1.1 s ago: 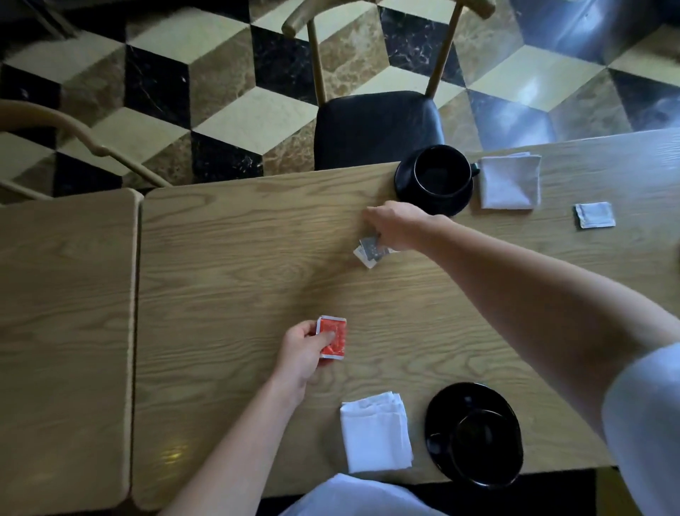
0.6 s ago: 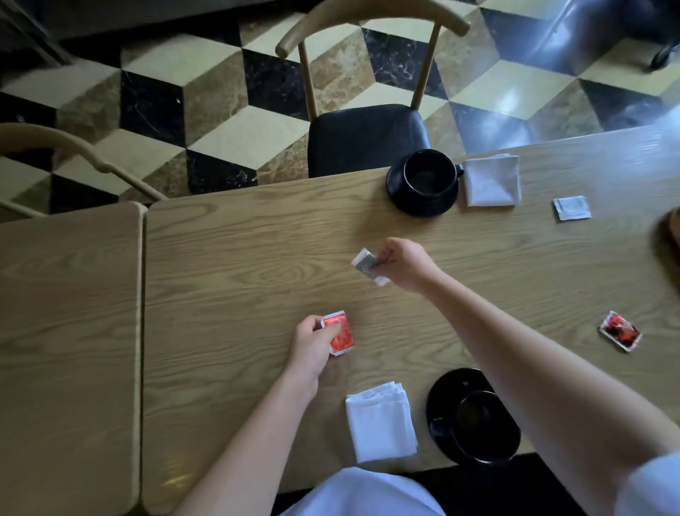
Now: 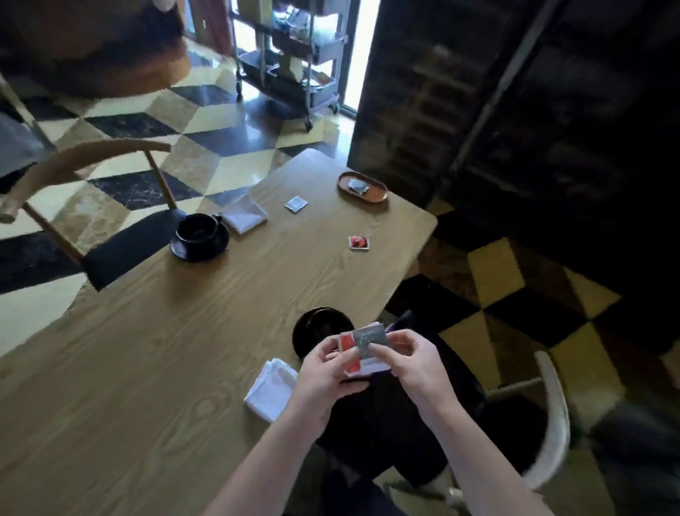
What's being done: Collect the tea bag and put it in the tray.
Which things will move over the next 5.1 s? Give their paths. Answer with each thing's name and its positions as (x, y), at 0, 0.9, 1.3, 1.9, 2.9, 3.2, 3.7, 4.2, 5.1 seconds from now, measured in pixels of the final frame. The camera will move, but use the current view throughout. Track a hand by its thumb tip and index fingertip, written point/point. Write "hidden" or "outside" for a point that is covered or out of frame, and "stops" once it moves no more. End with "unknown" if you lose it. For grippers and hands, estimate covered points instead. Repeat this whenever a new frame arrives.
red tea bag packet: (350, 353) outside outside outside (489, 207) (448, 213) hidden hidden hidden
grey and white tea bag packets: (371, 347) outside outside outside (491, 202) (449, 209) (397, 236) (366, 230) (356, 197)
red and black tea bag packet: (359, 243) (359, 243) (359, 243) (359, 243) (359, 243) (359, 243) (356, 242) (328, 229) (349, 185)
white tea bag packet: (296, 203) (296, 203) (296, 203) (296, 203) (296, 203) (296, 203) (296, 203) (296, 203) (342, 182)
left hand: (361, 352)/(361, 344) outside outside outside (492, 200)/(484, 200) (450, 208)/(445, 207) (397, 235)/(393, 237) (366, 230)/(363, 232) (355, 196)/(353, 200)
right hand: (368, 346)/(375, 342) outside outside outside (487, 203)/(483, 202) (445, 208)/(447, 203) (359, 236)/(360, 235) (328, 222)/(327, 223) (352, 181)/(352, 182)

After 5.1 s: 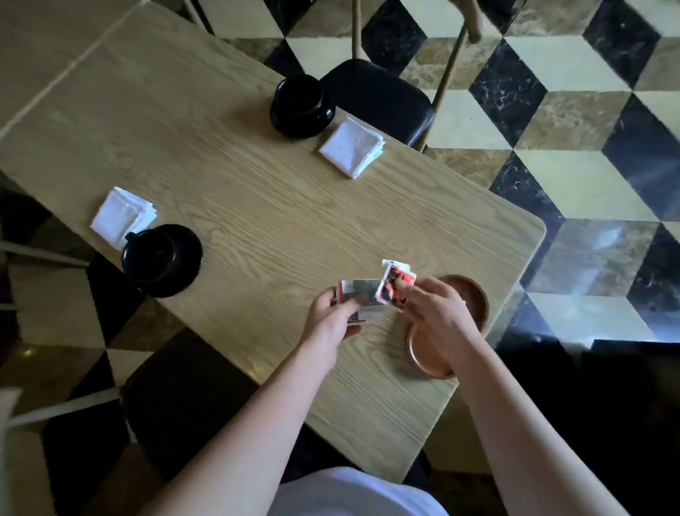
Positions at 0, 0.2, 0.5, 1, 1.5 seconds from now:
red tea bag packet: hidden (386, 309) (438, 380) (444, 362) (439, 369)
grey and white tea bag packets: (362, 297) (403, 318) (445, 361) (436, 345) (432, 350)
red and black tea bag packet: (396, 286) (430, 328) (472, 366) (444, 330) (441, 338)
white tea bag packet: (394, 269) (421, 315) (471, 345) hidden hidden
left hand: (365, 296)/(361, 292) (411, 321)/(408, 311) (445, 370)/(446, 366) (440, 358)/(428, 349) (428, 356)/(410, 345)
right hand: (395, 286)/(399, 290) (433, 325)/(430, 333) (468, 362)/(473, 355) (450, 332)/(445, 321) (442, 333)/(447, 323)

